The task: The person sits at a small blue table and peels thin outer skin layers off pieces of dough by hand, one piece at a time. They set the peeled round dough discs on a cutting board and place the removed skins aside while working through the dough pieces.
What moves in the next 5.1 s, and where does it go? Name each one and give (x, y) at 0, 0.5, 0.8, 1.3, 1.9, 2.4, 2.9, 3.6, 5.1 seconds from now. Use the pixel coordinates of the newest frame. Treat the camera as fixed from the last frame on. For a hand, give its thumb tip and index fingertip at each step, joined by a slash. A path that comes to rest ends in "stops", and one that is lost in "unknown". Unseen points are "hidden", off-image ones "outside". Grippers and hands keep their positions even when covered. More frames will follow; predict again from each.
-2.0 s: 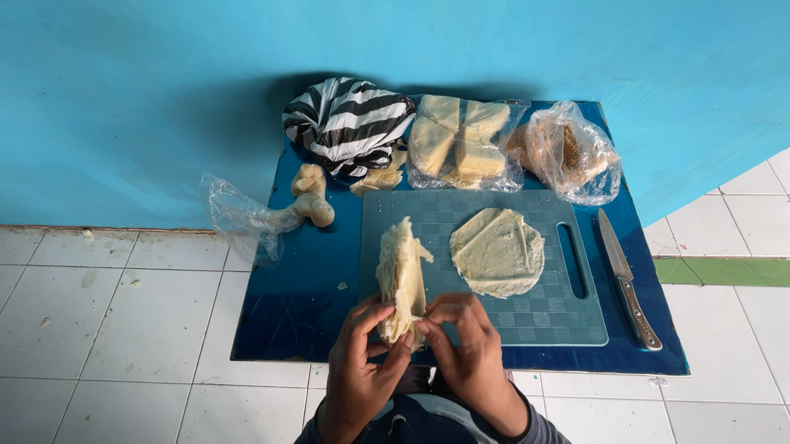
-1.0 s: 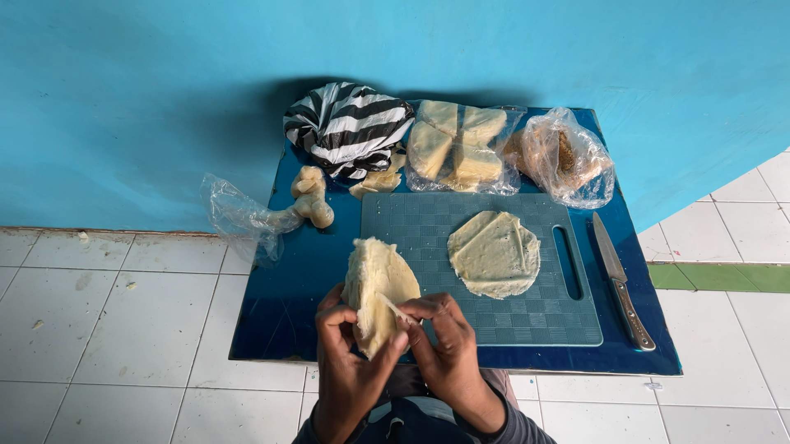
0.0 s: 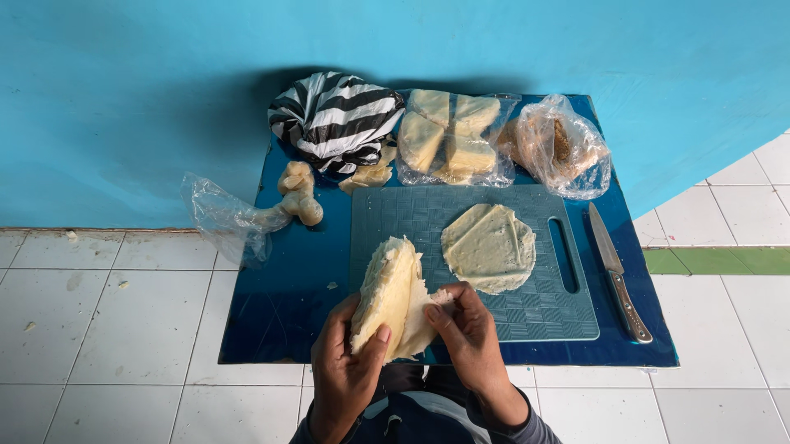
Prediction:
thick stack of round dough wrappers: (384, 296) (398, 308) (399, 313) (396, 314) (376, 313) (350, 302) (343, 290) (357, 289) (385, 278)
thin round dough wrapper: (421, 317) (437, 326) (439, 332) (435, 341) (436, 333) (444, 337) (520, 324) (487, 223) (478, 237)
left hand: (384, 329)/(366, 294) (391, 350)/(375, 318) (393, 355)/(377, 313) (385, 338)/(375, 311) (346, 337)/(343, 313) (302, 322)/(304, 292) (300, 300)/(310, 277) (325, 297)/(320, 281) (388, 334)/(367, 282)
right hand: (430, 309)/(432, 301) (443, 304)/(446, 304) (439, 311)/(448, 288) (439, 311)/(446, 300) (449, 315)/(438, 313) (478, 318)/(463, 305) (554, 316)/(542, 298) (484, 265)/(481, 247) (405, 337)/(405, 324)

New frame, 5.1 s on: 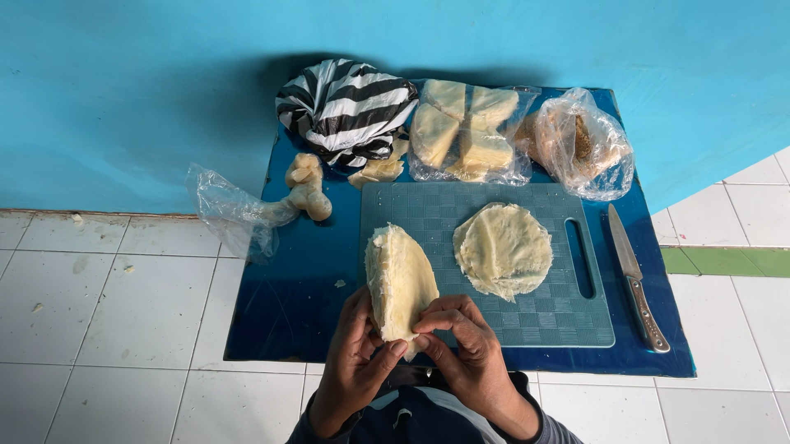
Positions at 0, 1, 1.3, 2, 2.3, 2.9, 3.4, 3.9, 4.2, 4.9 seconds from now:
thick stack of round dough wrappers: (399, 284) (390, 290) (393, 291) (385, 294) (394, 284) (381, 307) (375, 301) stops
thin round dough wrapper: hidden (402, 326) (409, 335) (432, 315) (419, 301) (484, 292) (411, 301) (407, 311) (427, 303) (446, 309)
left hand: (399, 340)/(378, 285) (390, 327)/(361, 290) (391, 328)/(367, 296) (384, 332)/(359, 296) (394, 315)/(346, 269) (339, 289)/(326, 260) (344, 295)/(408, 289) (348, 306)/(404, 288) (387, 338)/(424, 296) (428, 347)/(436, 321)
right hand: (417, 344)/(417, 331) (425, 331)/(423, 319) (427, 327)/(420, 304) (449, 306)/(441, 301) (410, 317)/(419, 296) (535, 263)/(524, 261) (434, 361)/(422, 348) (448, 345)/(446, 325) (440, 331)/(435, 312) (474, 329)/(460, 322)

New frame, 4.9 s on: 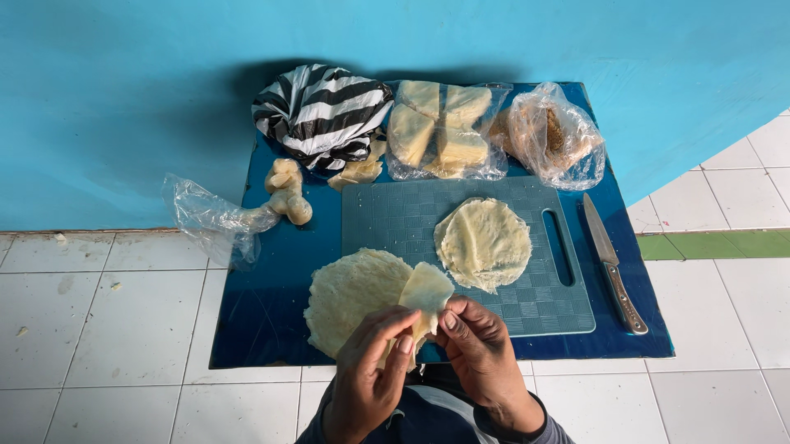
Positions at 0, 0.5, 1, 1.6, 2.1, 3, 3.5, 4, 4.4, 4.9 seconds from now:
thin round dough wrapper: hidden hidden hidden hidden hidden (424, 329) (440, 318) (443, 334) (443, 330) (470, 344)
thin round dough wrapper: (423, 300) (421, 302) (418, 307) (422, 304) (425, 309) (411, 322) (426, 323) (412, 342) (396, 334) (405, 337)
left hand: (406, 338)/(412, 312) (421, 342)/(413, 327) (422, 359)/(418, 340) (416, 356)/(413, 339) (422, 364)/(418, 346) (406, 333)/(402, 327) (425, 346)/(423, 322) (416, 354)/(419, 325) (383, 317)/(390, 321) (374, 327)/(373, 323)
right hand: (452, 318)/(439, 313) (435, 342)/(429, 332) (430, 354)/(431, 345) (427, 356)/(426, 343) (434, 355)/(432, 348) (437, 344)/(435, 342) (433, 347)/(438, 323) (454, 336)/(449, 335) (471, 328)/(458, 321) (496, 319)/(474, 302)

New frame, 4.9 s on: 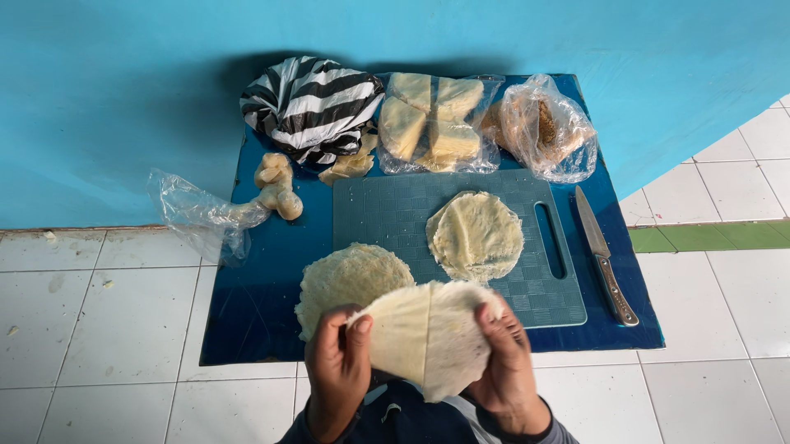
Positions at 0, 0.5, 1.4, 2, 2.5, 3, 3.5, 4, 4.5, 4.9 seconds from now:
thick stack of round dough wrappers: (352, 281) (352, 281) (352, 281) (352, 281) (352, 281) (352, 281) (352, 281) (322, 307) (348, 305) (371, 303)
thin round dough wrapper: (458, 335) (494, 323) (463, 213) (479, 232) (479, 232) hidden hidden hidden hidden hidden
thin round dough wrapper: (395, 331) (324, 328) (306, 322) (398, 329) (484, 276) (480, 238) (465, 240) stops
left hand: (364, 320)/(363, 317) (277, 306)/(289, 306) (276, 309)/(282, 308) (435, 313)/(436, 295) (490, 233)/(474, 229) (487, 193)/(472, 186) (349, 222)/(337, 209) (293, 313)/(305, 300) (352, 338)/(348, 289) (380, 337)/(369, 289)
right hand: (486, 310)/(464, 294) (537, 299)/(523, 280) (458, 255)/(440, 224) (511, 280)/(473, 227) (507, 250)/(502, 253) (502, 206)/(508, 201) (454, 293)/(452, 269) (365, 358)/(355, 327) (370, 378)/(383, 313) (397, 346)/(401, 329)

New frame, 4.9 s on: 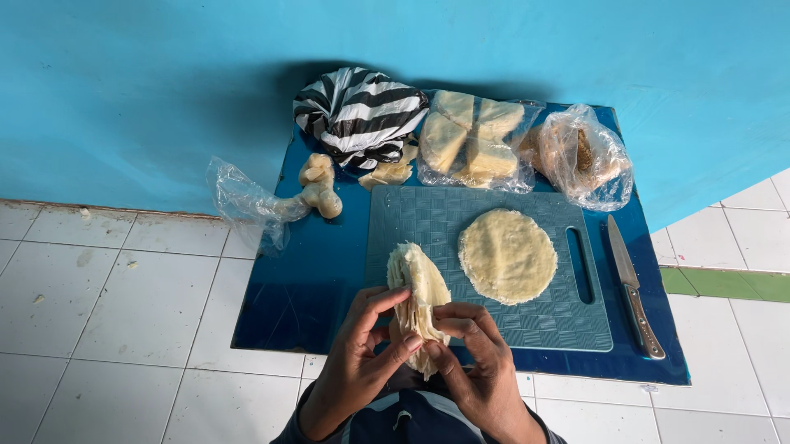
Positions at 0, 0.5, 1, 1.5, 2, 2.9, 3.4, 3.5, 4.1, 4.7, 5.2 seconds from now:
thick stack of round dough wrappers: (418, 300) (417, 301) (421, 306) (423, 307) (430, 308) (409, 306) (387, 307) (378, 288) stops
thin stack of round dough wrappers: hidden hidden hidden hidden hidden (441, 314) (490, 311) (524, 307) (399, 299) (420, 298) (430, 292)
left hand: (416, 336)/(408, 289) (421, 350)/(402, 292) (428, 347)/(411, 293) (436, 355)/(414, 291) (442, 362)/(425, 305) (422, 345)/(392, 328) (361, 302)/(344, 279) (361, 302)/(347, 282) (336, 291)/(395, 279) (364, 307)/(415, 292) (404, 331)/(407, 312)
right hand: (428, 348)/(433, 332) (437, 350)/(431, 343) (443, 363)/(444, 333) (456, 344)/(457, 337) (444, 353)/(457, 336) (434, 344)/(437, 318) (531, 306)/(527, 287) (555, 298)/(552, 279) (417, 364)/(414, 338) (404, 355)/(407, 324) (418, 355)/(428, 320)

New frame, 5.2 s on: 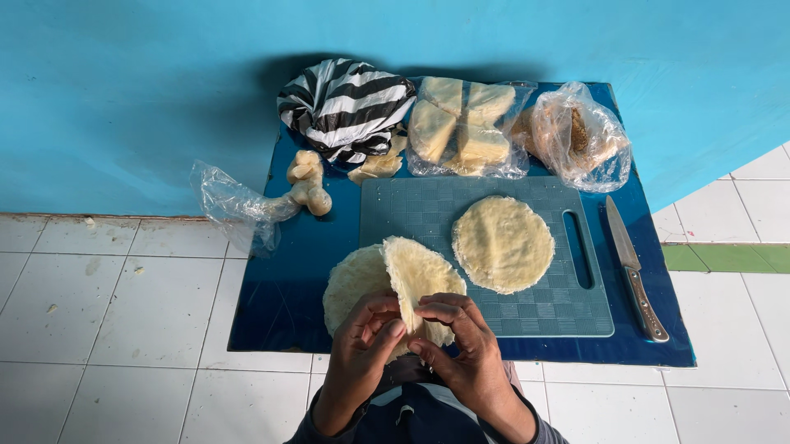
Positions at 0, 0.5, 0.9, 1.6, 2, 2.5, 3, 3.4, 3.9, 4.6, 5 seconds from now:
thin stack of round dough wrappers: (421, 284) (422, 286) (430, 291) (425, 299) (424, 307) (429, 320) (418, 328) (376, 324) (358, 321) (365, 315) (406, 309)
thin round dough wrapper: hidden hidden hidden (442, 317) (455, 321) (469, 325) (477, 326) (478, 329) (551, 166) (495, 229) (499, 242)
left hand: (397, 324)/(400, 305) (406, 329)/(406, 318) (410, 322)/(406, 311) (431, 335)/(398, 289) (420, 318)/(410, 299) (417, 315)/(418, 296) (393, 304)/(395, 311) (318, 292)/(330, 291) (316, 289)/(325, 290) (334, 292)/(344, 292) (392, 311)/(397, 303)
right hand: (410, 348)/(418, 313) (422, 334)/(428, 324) (428, 338)/(446, 308) (439, 329)/(440, 320) (477, 318)/(473, 309) (472, 306)/(471, 294) (494, 296)/(483, 300) (524, 294)/(513, 292) (542, 195)/(540, 185) (462, 266)/(463, 239) (421, 335)/(428, 306)

